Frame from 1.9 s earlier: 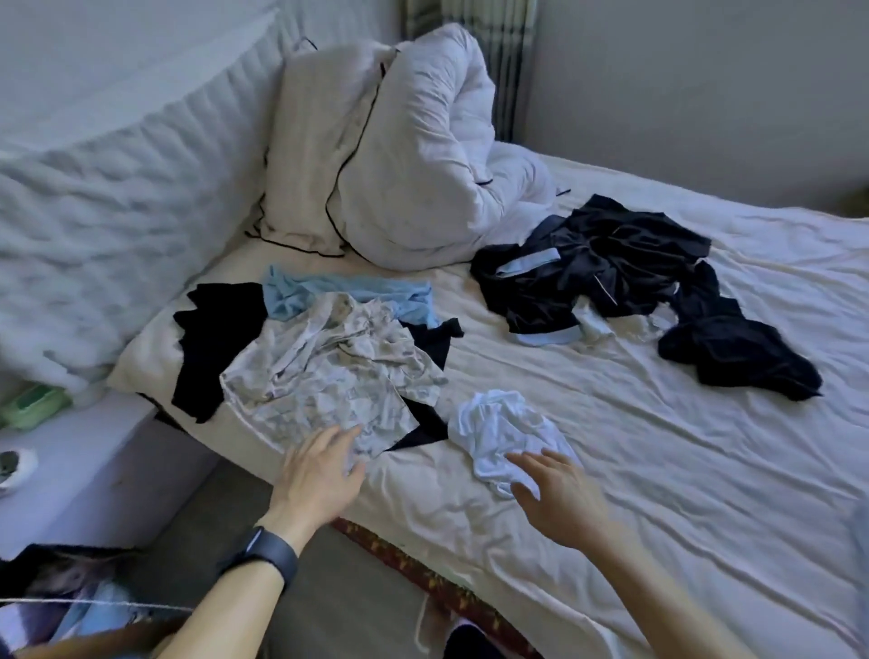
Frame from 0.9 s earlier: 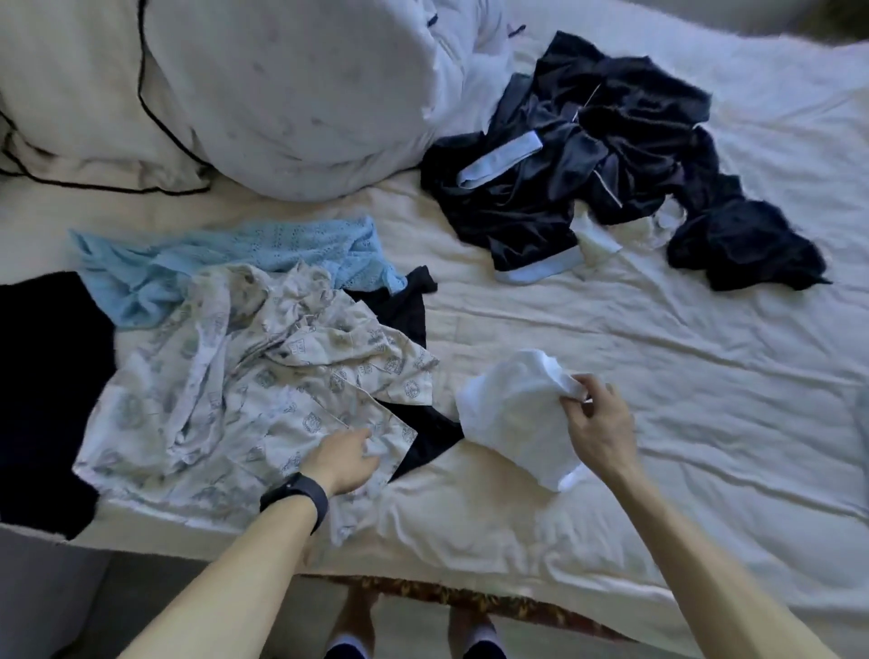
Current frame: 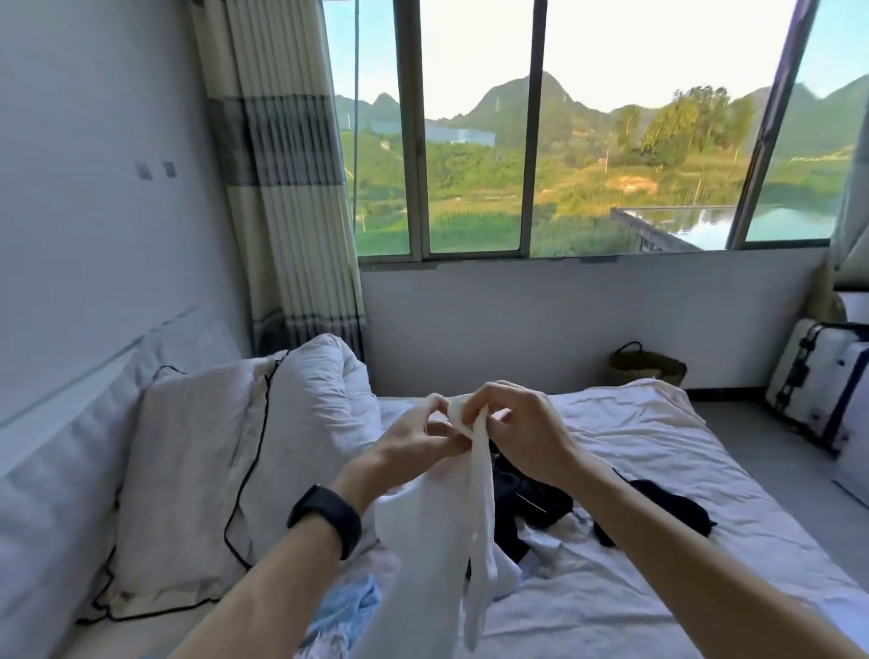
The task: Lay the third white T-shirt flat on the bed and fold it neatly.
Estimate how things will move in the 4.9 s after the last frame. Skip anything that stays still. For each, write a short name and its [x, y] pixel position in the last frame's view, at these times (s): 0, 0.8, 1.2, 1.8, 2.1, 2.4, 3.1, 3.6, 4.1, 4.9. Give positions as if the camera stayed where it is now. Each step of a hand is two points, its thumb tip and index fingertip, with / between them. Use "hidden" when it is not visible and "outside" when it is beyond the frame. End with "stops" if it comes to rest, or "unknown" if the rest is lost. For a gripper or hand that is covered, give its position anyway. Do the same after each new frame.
white T-shirt with red lettering: [434, 543] [497, 526] [475, 553] [428, 554] [446, 577] outside outside outside outside outside
left hand: [481, 444]/[464, 427] [505, 448]/[474, 442] [388, 426]/[378, 427] [327, 447]/[318, 452] [340, 477]/[338, 495] [378, 579]/[347, 588] outside [451, 628]/[437, 654] outside outside
right hand: [483, 420]/[466, 419] [460, 428]/[491, 443] [518, 437]/[556, 445] [544, 471]/[555, 481] [537, 519]/[566, 535] [646, 590]/[647, 589] outside [634, 618]/[644, 631] outside outside

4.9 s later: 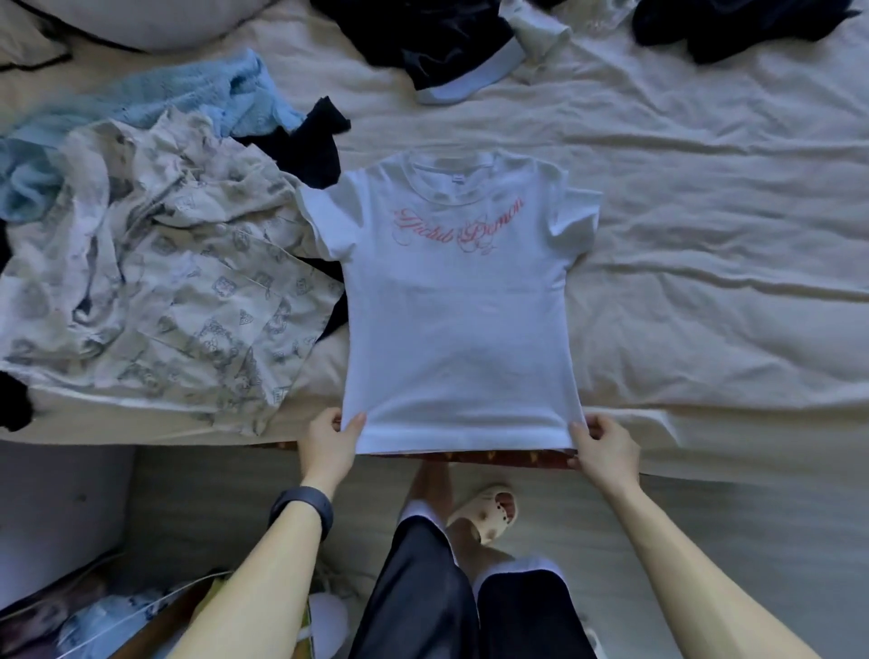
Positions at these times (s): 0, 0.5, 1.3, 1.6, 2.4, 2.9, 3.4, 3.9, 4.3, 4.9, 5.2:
white T-shirt with red lettering: [458, 306] [465, 293] [504, 282] [523, 259] [513, 264] [479, 274] [488, 265] [480, 277] [484, 271] [476, 280] [472, 273]
left hand: [360, 412]/[352, 426] [453, 302]/[440, 260] [581, 207]/[574, 187] [611, 183]/[606, 183] [623, 202]/[620, 205] [465, 198]/[491, 191] [566, 183]/[547, 172] [548, 193]/[541, 188] [541, 202]/[532, 190] [520, 218]/[521, 193] [513, 251]/[498, 224]
right hand: [574, 421]/[571, 426] [530, 301]/[543, 285] [575, 237]/[581, 242] [616, 241]/[611, 261] [596, 261]/[601, 263] [516, 289]/[524, 295] [557, 265]/[559, 271] [520, 262]/[517, 273] [543, 251]/[529, 276] [529, 270]/[526, 278] [546, 227]/[541, 241]

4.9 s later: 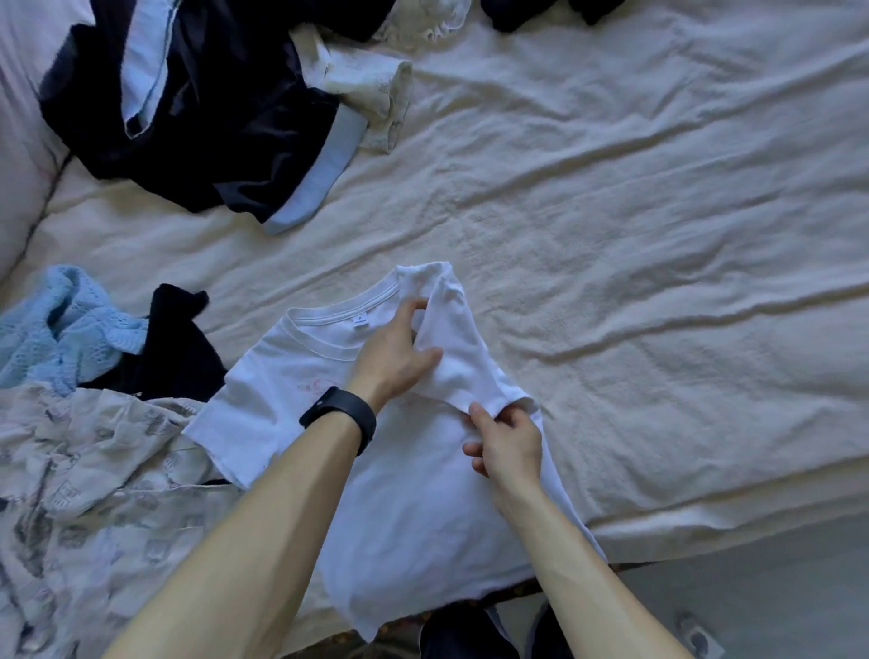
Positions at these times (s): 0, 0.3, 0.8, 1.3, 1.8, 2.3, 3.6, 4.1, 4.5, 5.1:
white T-shirt with red lettering: [414, 455] [406, 455] [395, 468] [334, 493] [294, 511] [349, 481] [400, 450] [415, 438] [421, 515] outside
left hand: [439, 346]/[429, 306] [445, 394]/[418, 358] [385, 431]/[319, 407] [209, 459]/[209, 461] [224, 466]/[214, 468] [299, 486]/[285, 460] [342, 405]/[315, 360] [365, 611]/[362, 631] outside outside
right hand: [475, 405]/[476, 411] [470, 369]/[473, 378] [413, 356]/[418, 297] [226, 393]/[227, 381] [192, 403]/[183, 410] [265, 366]/[291, 354] [430, 366]/[427, 317] [548, 537]/[570, 521] [608, 612]/[603, 625] outside

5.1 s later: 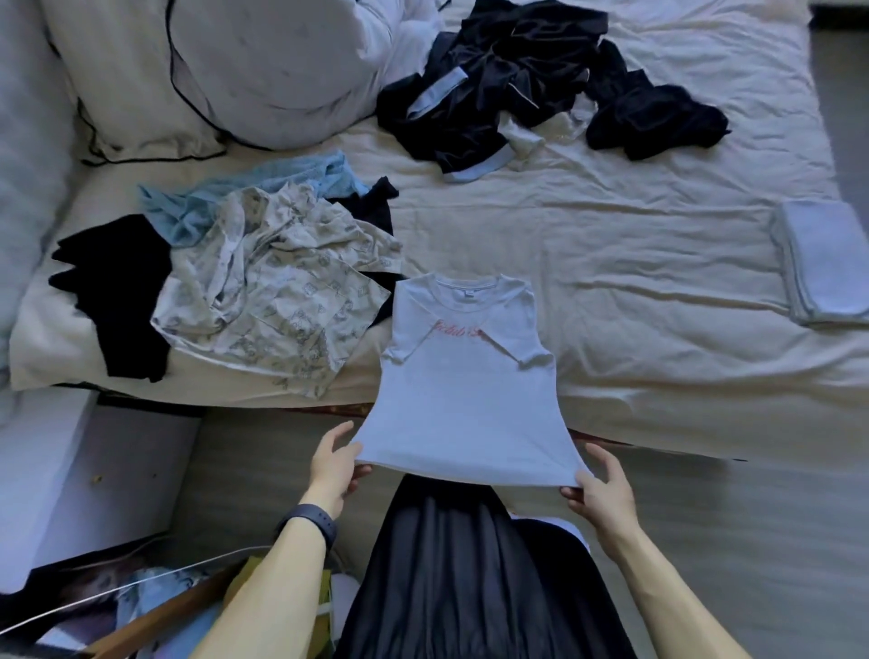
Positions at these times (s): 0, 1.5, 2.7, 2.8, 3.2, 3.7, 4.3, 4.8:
white T-shirt with red lettering: [468, 385] [463, 316] [464, 323] [464, 323] [464, 323] [464, 323] [476, 306] [470, 311]
left hand: [355, 444]/[357, 429] [399, 295]/[385, 303] [442, 325]/[440, 302] [430, 319]/[427, 297] [453, 313]/[448, 292] [531, 386]/[528, 348] [536, 331]/[531, 331] [533, 326]/[532, 330]
right hand: [582, 476]/[582, 452] [526, 302]/[543, 310] [471, 320]/[476, 297] [502, 309]/[510, 287] [484, 329]/[487, 303] [584, 333]/[582, 308] [566, 306]/[568, 310] [536, 289]/[526, 290]

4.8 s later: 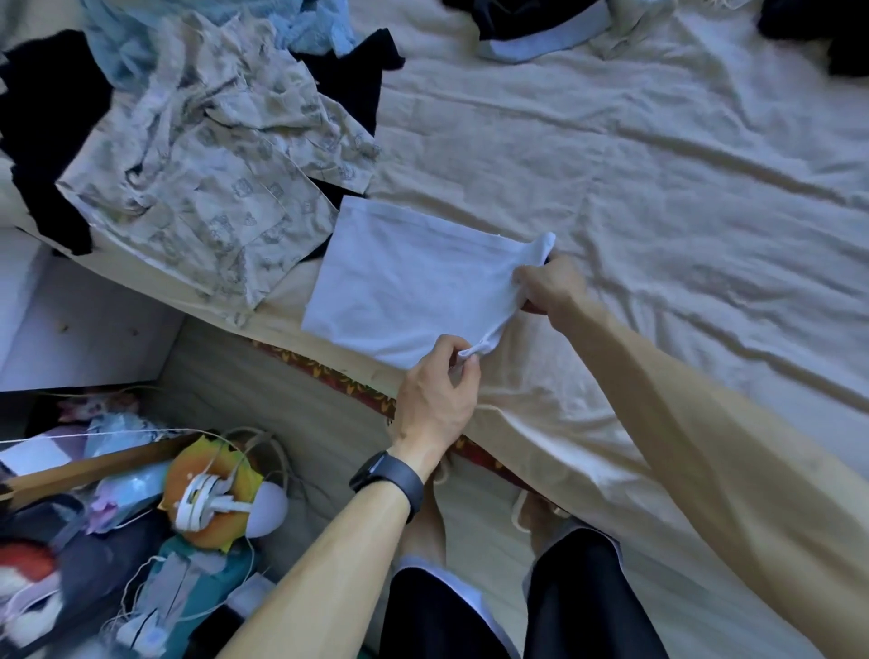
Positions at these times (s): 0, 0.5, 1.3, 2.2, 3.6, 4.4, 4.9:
white T-shirt with red lettering: [421, 285] [372, 281] [360, 269] [369, 295] hidden hidden hidden
left hand: [471, 354]/[468, 358] [321, 323]/[329, 330] [301, 317]/[299, 318] [423, 248]/[433, 239] unknown
right hand: [527, 281]/[519, 275] [393, 230]/[398, 229] [292, 237]/[318, 220] [379, 340]/[377, 344] unknown

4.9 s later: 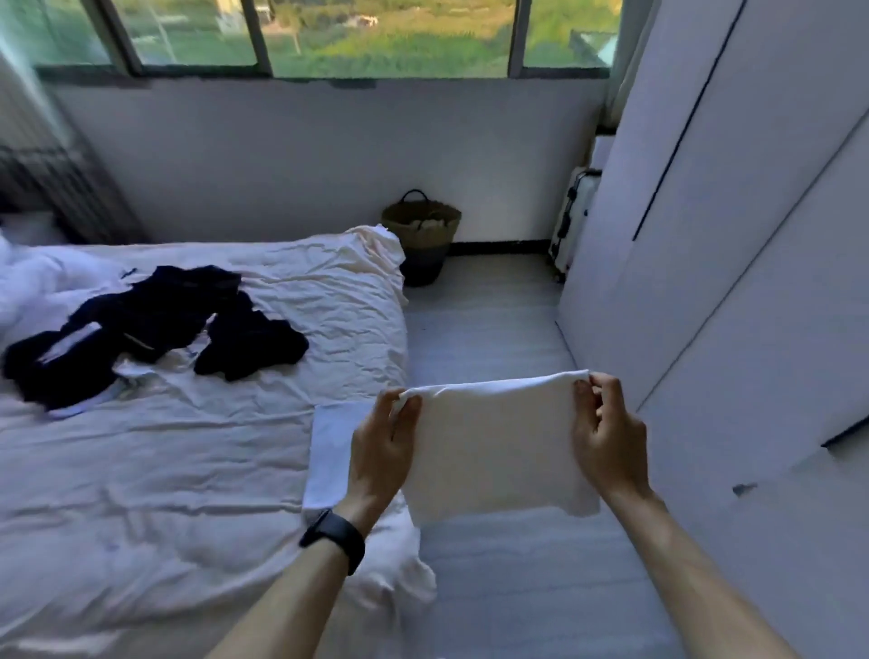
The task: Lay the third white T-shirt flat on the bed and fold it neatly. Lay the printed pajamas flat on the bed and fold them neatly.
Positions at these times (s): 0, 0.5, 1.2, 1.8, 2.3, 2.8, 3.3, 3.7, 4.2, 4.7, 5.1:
white T-shirt with red lettering: [496, 448] [393, 446] [349, 430] [338, 446] [342, 446] [336, 443] [339, 450] [339, 447] [342, 455] stops
left hand: [410, 400]/[411, 397] [328, 457]/[331, 461] [314, 465]/[316, 473] [316, 479]/[307, 504] [338, 477]/[318, 504] [310, 483]/[296, 498] [358, 462]/[354, 468] [359, 460]/[360, 464] [355, 454]/[319, 469] [348, 468]/[317, 478] [323, 477]/[322, 485]
right hand: [588, 386]/[586, 382] [417, 376]/[420, 383] [329, 386]/[331, 391] [327, 413]/[334, 407] [344, 411]/[348, 409] [315, 408]/[320, 407] [372, 421]/[361, 415] [373, 415]/[363, 416] [341, 443]/[319, 432] [338, 433]/[320, 419] [360, 387]/[344, 389]

